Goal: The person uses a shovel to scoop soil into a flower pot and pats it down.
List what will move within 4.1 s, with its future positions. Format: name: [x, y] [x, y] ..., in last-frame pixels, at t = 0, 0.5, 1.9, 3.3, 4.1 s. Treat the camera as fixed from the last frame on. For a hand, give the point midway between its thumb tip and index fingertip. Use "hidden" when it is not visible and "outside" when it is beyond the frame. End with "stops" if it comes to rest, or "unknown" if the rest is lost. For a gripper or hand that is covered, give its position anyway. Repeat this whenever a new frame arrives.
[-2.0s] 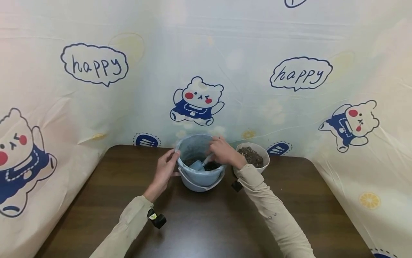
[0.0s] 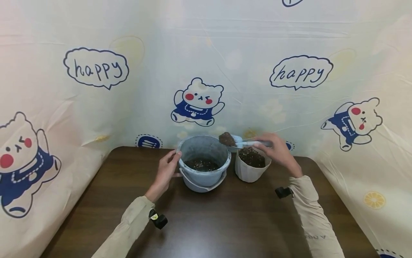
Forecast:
light blue garden shovel: [239, 142] [263, 146] [267, 155] [260, 154] [269, 155]
right hand: [248, 144] [271, 148] [269, 156] [265, 160] [275, 153]

